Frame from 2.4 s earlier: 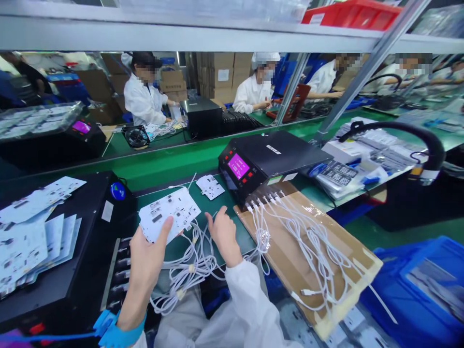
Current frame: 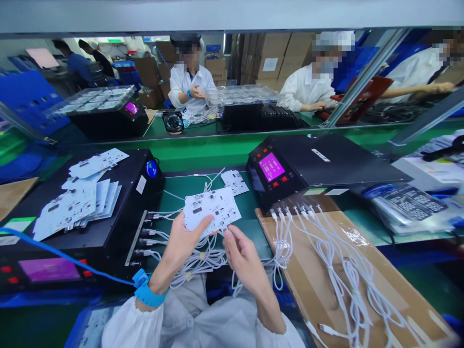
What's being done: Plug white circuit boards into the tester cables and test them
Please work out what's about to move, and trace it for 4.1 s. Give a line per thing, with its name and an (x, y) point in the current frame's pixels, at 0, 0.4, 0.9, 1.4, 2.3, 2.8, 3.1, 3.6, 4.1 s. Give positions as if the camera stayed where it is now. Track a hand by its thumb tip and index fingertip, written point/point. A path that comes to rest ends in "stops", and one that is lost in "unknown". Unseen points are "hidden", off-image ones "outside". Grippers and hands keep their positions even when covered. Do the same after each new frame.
white circuit board: (212, 211) (211, 210) (222, 218) (226, 218) (229, 215) (236, 220) (238, 221) (239, 220) (238, 213)
white tester cable: (226, 237) (228, 243) (228, 251) (229, 251) (233, 246) (233, 253) (231, 254) (236, 255) (242, 243)
left hand: (212, 212)/(206, 203) (211, 210)/(205, 202) (224, 221)/(221, 210) (227, 228)/(227, 215) (230, 217)/(224, 206) (234, 226)/(233, 215) (237, 230)/(237, 220) (238, 226)/(237, 217) (233, 204)/(232, 204)
right hand: (226, 232)/(220, 233) (239, 236)/(235, 233) (240, 220)/(235, 213) (242, 218)/(238, 214) (234, 246)/(231, 249) (254, 228)/(254, 221) (254, 222)/(250, 220) (250, 223)/(251, 218) (239, 237)/(237, 238)

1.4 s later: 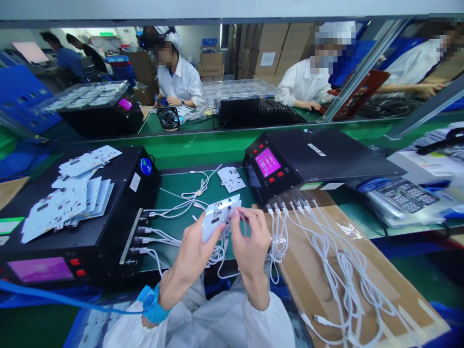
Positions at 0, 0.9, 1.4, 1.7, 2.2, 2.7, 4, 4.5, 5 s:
white circuit board: (221, 215) (224, 211) (231, 216) (234, 217) (235, 217) (234, 209) (253, 209) stops
white tester cable: (224, 247) (230, 243) (228, 249) (226, 250) (231, 251) (238, 239) hidden hidden (242, 239)
white tester cable: hidden hidden hidden hidden hidden hidden (335, 297) (349, 307) (335, 284)
left hand: (223, 225)/(222, 211) (225, 214)/(220, 203) (230, 222)/(228, 211) (232, 226)/(233, 216) (233, 222)/(233, 214) (229, 200)/(228, 200) unknown
right hand: (237, 214)/(233, 211) (230, 242)/(227, 246) (249, 223)/(250, 217) (250, 218)/(245, 216) (245, 219)/(247, 215) (235, 234)/(233, 234) outside/(318, 309) (369, 340)/(331, 314) (338, 292)/(330, 288)

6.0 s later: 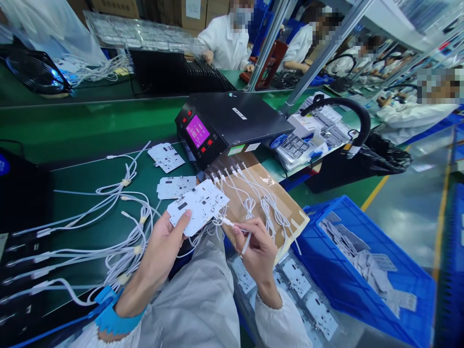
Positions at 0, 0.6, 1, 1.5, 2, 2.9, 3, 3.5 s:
white circuit board: (199, 207) (198, 206) (205, 213) (216, 224) (217, 230) (225, 229) (222, 226) (228, 221)
white tester cable: (231, 224) (228, 225) (235, 241) (235, 248) (234, 249) (233, 250) (237, 247) (245, 241)
left hand: (193, 207)/(188, 196) (200, 210)/(190, 196) (205, 214)/(201, 207) (220, 228)/(218, 212) (223, 234)/(220, 214) (228, 232)/(227, 212) (231, 228)/(229, 211) (227, 225)/(222, 206)
right hand: (234, 228)/(232, 226) (231, 230)/(228, 228) (296, 211)/(273, 212) (235, 209)/(229, 204) (235, 211)/(226, 208) (235, 209)/(229, 209) (236, 212)/(231, 209) (246, 244)/(240, 245)

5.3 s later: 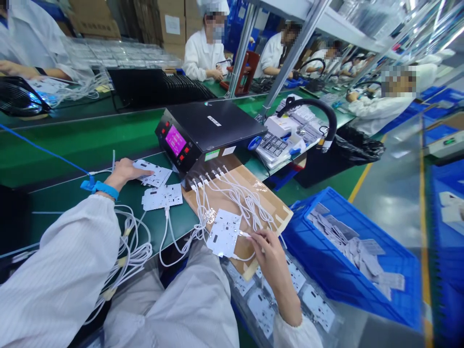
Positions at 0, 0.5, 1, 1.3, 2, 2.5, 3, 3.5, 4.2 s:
white circuit board: (224, 233) (213, 239) stops
white circuit board: (153, 174) (150, 171) (148, 168) (146, 167) (161, 192) (174, 200) (169, 202) (172, 205) (196, 228)
white tester cable: (243, 258) (243, 258) (274, 258) (288, 247) (219, 213) (193, 233) (197, 231) (197, 234) hidden
right hand: (250, 238)/(247, 235) (270, 270)/(245, 254) (278, 264)/(265, 259) (282, 242)/(277, 242) (223, 225)/(218, 220) (206, 234)/(201, 233) (207, 232)/(202, 232) (211, 240)/(215, 217) (224, 224)/(218, 207)

